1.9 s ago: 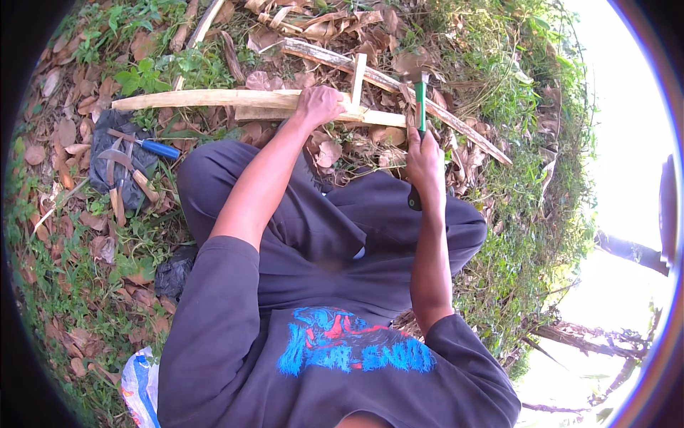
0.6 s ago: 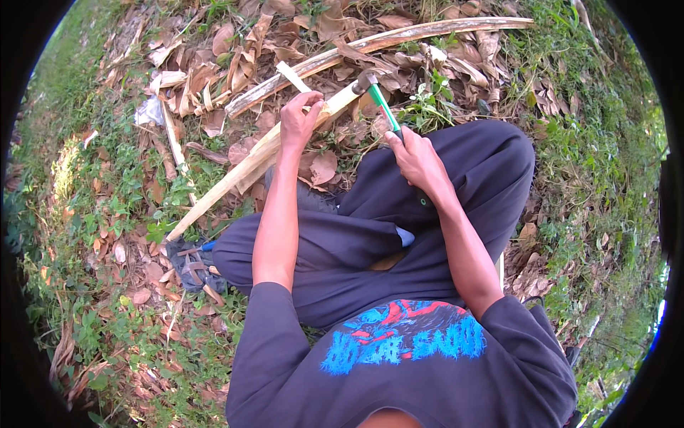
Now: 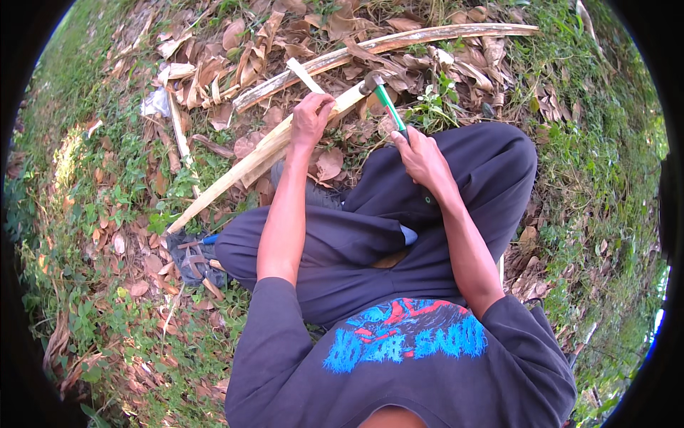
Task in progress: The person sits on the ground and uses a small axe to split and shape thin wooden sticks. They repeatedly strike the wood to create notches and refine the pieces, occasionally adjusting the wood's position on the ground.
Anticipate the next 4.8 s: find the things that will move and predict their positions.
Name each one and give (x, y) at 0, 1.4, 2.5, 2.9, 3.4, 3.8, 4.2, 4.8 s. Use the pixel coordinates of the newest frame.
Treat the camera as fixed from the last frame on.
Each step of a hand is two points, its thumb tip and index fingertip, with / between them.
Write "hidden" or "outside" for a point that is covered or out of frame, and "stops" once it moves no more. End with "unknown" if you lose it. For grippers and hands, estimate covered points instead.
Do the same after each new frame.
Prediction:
green-handled hammer: (391, 109) (367, 106) (368, 127) (404, 122) (392, 123) (362, 121) (370, 105) (364, 115)
right hand: (396, 133)/(407, 146) (367, 128)/(383, 131) (369, 148)/(384, 152) (401, 143)/(413, 155) (392, 147)/(404, 155) (367, 143)/(382, 145) (367, 132)/(382, 135) (364, 139)/(380, 142)

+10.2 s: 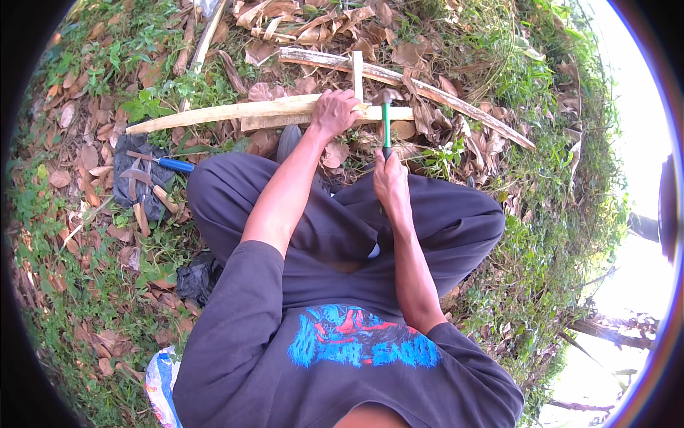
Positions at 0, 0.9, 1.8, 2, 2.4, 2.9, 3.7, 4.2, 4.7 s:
green-handled hammer: (386, 128) (406, 116) (392, 129) (414, 112) (411, 111) (382, 134) (388, 110) (382, 132) (397, 109)
right hand: (379, 153)/(385, 163) (394, 141)/(398, 154) (389, 141)/(393, 158) (404, 132)/(401, 153) (403, 134)/(403, 150) (379, 152)/(390, 161) (380, 143)/(392, 151) (377, 151)/(387, 161) (384, 139)/(396, 152)

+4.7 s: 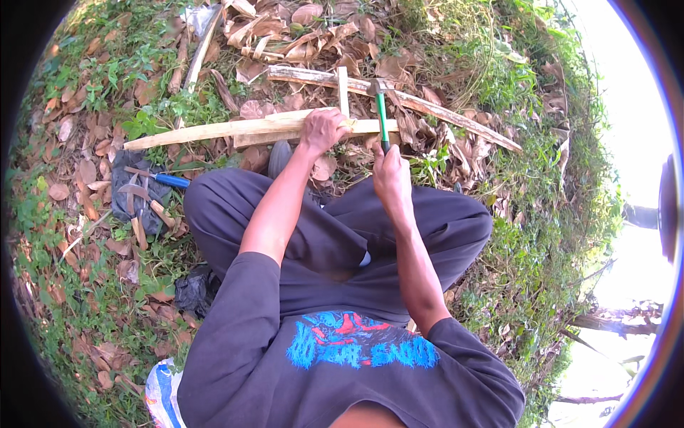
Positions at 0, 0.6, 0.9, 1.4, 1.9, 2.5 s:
green-handled hammer: (383, 121) (379, 144) (378, 142) (380, 135) (382, 132) (376, 141)

